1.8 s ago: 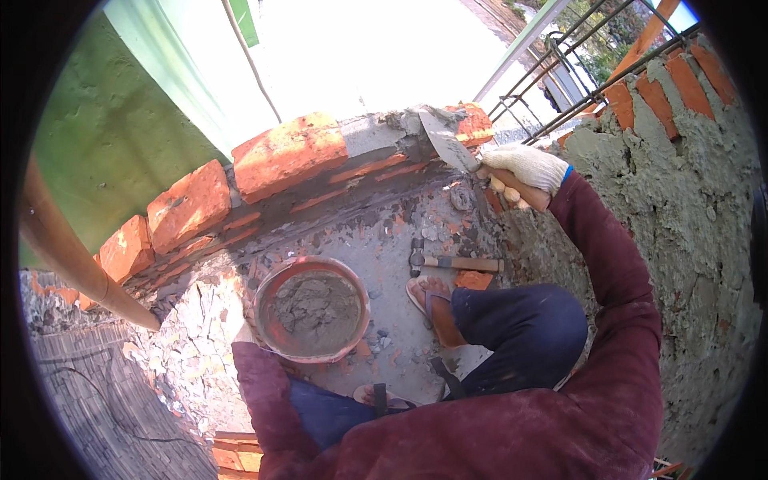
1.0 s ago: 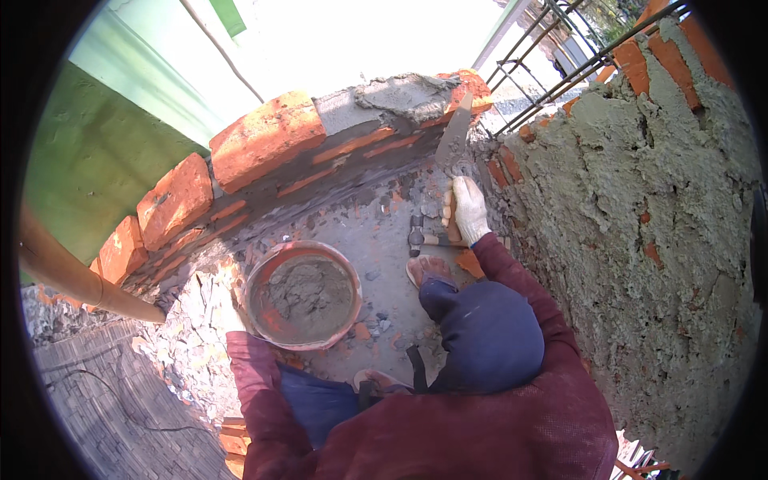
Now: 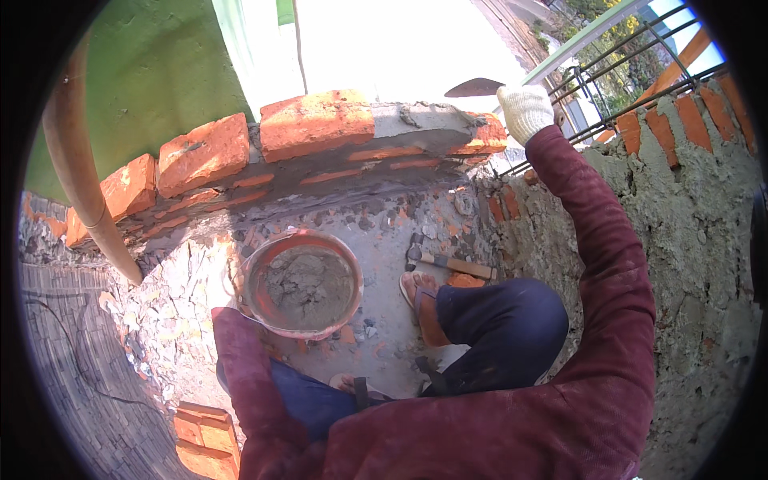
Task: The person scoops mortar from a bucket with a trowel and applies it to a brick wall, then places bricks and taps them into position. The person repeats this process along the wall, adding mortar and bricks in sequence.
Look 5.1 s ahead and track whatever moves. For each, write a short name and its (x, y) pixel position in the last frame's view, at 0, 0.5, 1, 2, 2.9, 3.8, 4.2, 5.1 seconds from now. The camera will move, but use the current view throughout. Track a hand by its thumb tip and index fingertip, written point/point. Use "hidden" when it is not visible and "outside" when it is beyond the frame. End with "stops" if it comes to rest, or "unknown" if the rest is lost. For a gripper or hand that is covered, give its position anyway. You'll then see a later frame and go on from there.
steel trowel with wooden handle: (486, 89) (443, 66) (310, 270) hidden (341, 225) stops
long red brick: hidden hidden hidden hidden hidden outside outside (154, 366)
left hand: (217, 255)/(233, 252) (189, 299)/(204, 294) outside outside outside (280, 430)/(255, 447) outside (170, 412)/(147, 355)
right hand: (512, 107)/(509, 101) (498, 94)/(496, 76) (354, 219)/(336, 213) (297, 232)/(280, 228) (295, 340)/(278, 331) (374, 324)/(347, 307) (324, 257)/(299, 235) (173, 377)/(146, 282)

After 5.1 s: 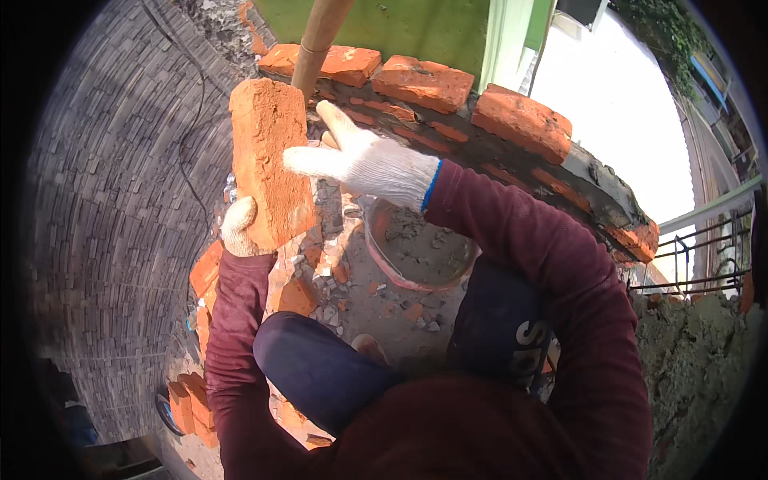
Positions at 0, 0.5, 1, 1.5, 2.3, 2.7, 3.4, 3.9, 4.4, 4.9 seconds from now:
steel trowel with wooden handle: (503, 206) (503, 206) (503, 206) (503, 206) (503, 206) (515, 228) (687, 208) (661, 181) (651, 177) (639, 173)
long red brick: (272, 160) (630, 131) (609, 178) (602, 179) (611, 185) stops
left hand: (237, 207)/(264, 166) (541, 104)/(527, 59) (572, 183)/(571, 147) (566, 187)/(575, 143) (567, 178)/(573, 142) (577, 181)/(579, 150) (576, 181)/(581, 141) (579, 182)/(583, 147) (576, 174)/(576, 149) (572, 171)/(577, 145)
right hand: (288, 164)/(324, 116) (624, 153)/(629, 95) (614, 206)/(603, 177) (609, 207)/(597, 160) (442, 261)/(450, 242) (466, 256)/(468, 247) (665, 253)/(680, 235) (652, 213)/(656, 203) (671, 209)/(675, 198) (650, 197)/(654, 192)

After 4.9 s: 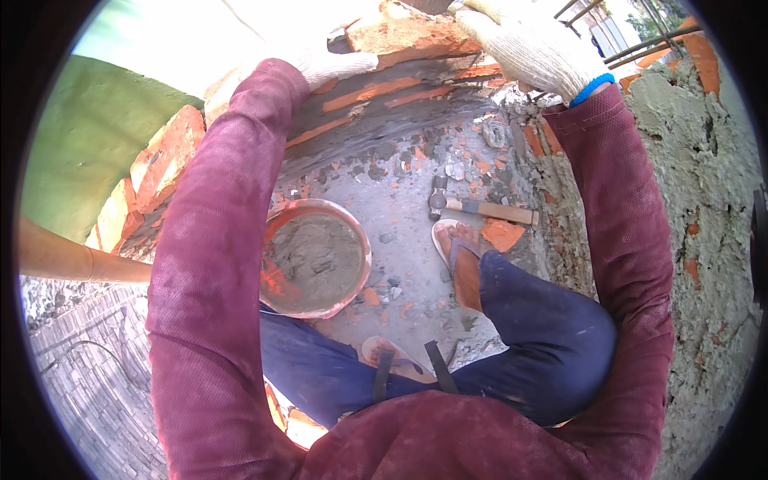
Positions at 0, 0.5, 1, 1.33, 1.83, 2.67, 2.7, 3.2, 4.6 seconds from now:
steel trowel with wooden handle: (437, 5) (453, 12) (456, 8) (473, 3) (463, 16) (402, 42) (394, 40) (490, 37) (453, 5)
left hand: (368, 60)/(352, 28) (381, 61)/(362, 8) (375, 60)/(358, 24) (380, 53)/(360, 19) (376, 52)/(362, 9) unknown
right hand: (477, 20)/(478, 8) (483, 17)/(481, 16) (500, 36)/(485, 15) (516, 42)/(496, 21) (514, 50)/(506, 34) (492, 30)/(491, 30) (496, 32)/(493, 33) (555, 39)/(546, 37) (561, 27)/(535, 1)

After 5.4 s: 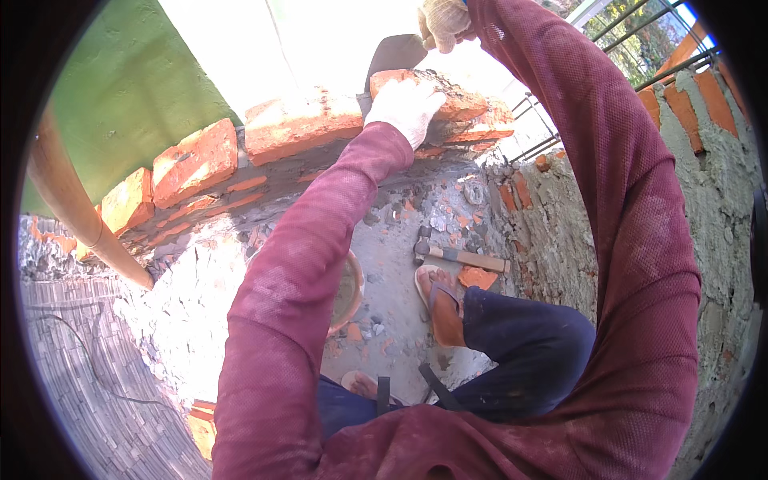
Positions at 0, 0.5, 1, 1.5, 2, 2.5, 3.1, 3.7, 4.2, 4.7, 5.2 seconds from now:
steel trowel with wooden handle: (400, 53) (374, 191) (316, 253) (350, 275) (358, 304) (416, 263) (530, 108) (517, 160) (487, 174) (518, 154) (514, 130)
orange mortar bucket: (344, 292) (344, 292) (294, 296) (306, 298) (318, 295) (307, 287) stops
left hand: (421, 113)/(436, 95) (241, 249)/(223, 237) (248, 255)/(247, 256) (266, 252)/(277, 249) (272, 255)/(290, 251) (226, 262)/(249, 257) (223, 259)/(242, 251) (221, 256)/(239, 249) (219, 259)/(240, 255) (220, 263)/(242, 259) (226, 259)/(247, 252)
right hand: (456, 33)/(448, 18) (454, 200)/(438, 178) (362, 261)/(354, 251) (385, 292)/(384, 283) (385, 322)/(381, 316) (472, 300)/(471, 291) (541, 159)/(541, 152) (519, 179)/(504, 190) (488, 200)/(475, 209) (518, 173)/(511, 188) (524, 144)/(525, 162)

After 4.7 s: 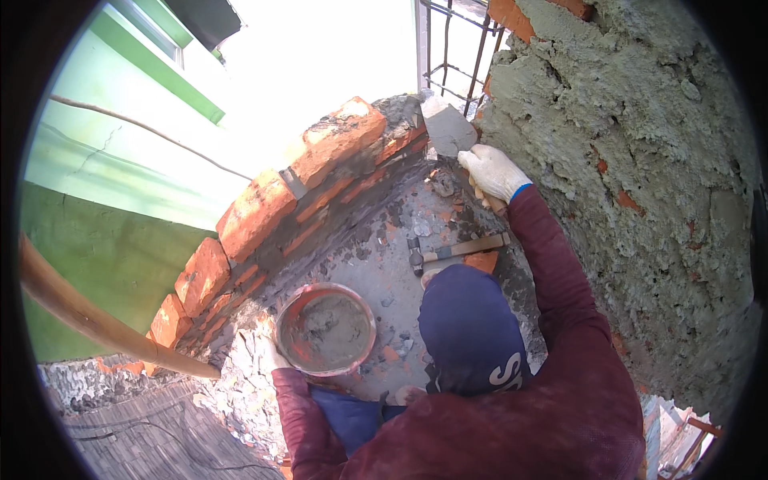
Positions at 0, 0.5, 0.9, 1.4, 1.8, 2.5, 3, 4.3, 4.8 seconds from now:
steel trowel with wooden handle: (452, 134) (435, 116) (449, 153) (384, 272) (398, 298) (404, 256) (449, 100) (464, 161) (399, 70)
orange mortar bucket: (325, 330) (332, 322) (348, 319) (370, 305) (366, 300) (337, 319) (336, 314) (326, 328) (341, 316)
left hand: (265, 332)/(283, 321) (268, 327)/(285, 315) (281, 319)/(292, 317) (299, 296)/(308, 295) (288, 298)/(301, 297) (271, 328)/(281, 319) (273, 321)/(283, 313) (268, 333)/(278, 327) (270, 335)/(279, 325)
right hand: (459, 153)/(464, 169) (449, 123)/(463, 138) (484, 183)/(496, 184) (416, 270)/(413, 264) (427, 292)/(423, 288) (453, 273)/(455, 264) (480, 152)/(484, 140) (463, 205)/(473, 199) (422, 68)/(425, 67)

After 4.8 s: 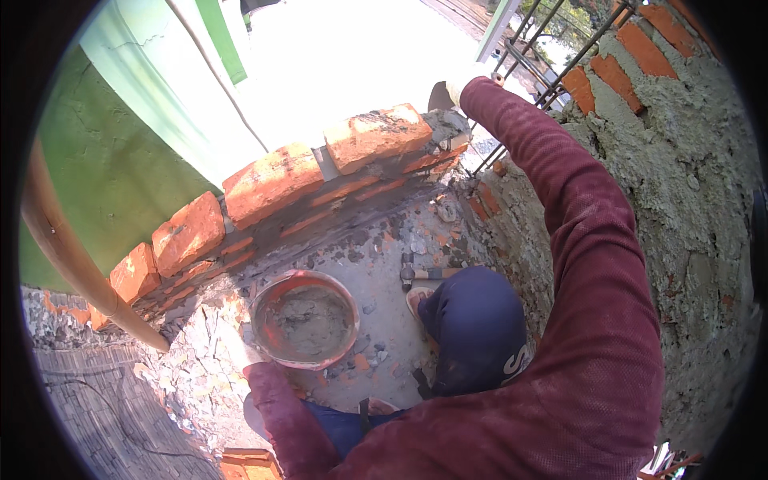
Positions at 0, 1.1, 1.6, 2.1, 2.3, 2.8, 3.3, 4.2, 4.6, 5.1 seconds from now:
steel trowel with wooden handle: (442, 96) hidden (312, 299) (308, 287) stops
red half brick: hidden (296, 442) (296, 442) (291, 424) (258, 440) (356, 145) (426, 154) (459, 119) (454, 121) (452, 125)
left hand: (234, 322)/(244, 314) (348, 393)/(333, 377) outside (312, 431)/(265, 419) (255, 435)/(220, 424) (350, 168)/(305, 105) (387, 101)/(409, 126) (462, 140)/(452, 104) (453, 142)/(444, 105) (450, 146)/(444, 115)

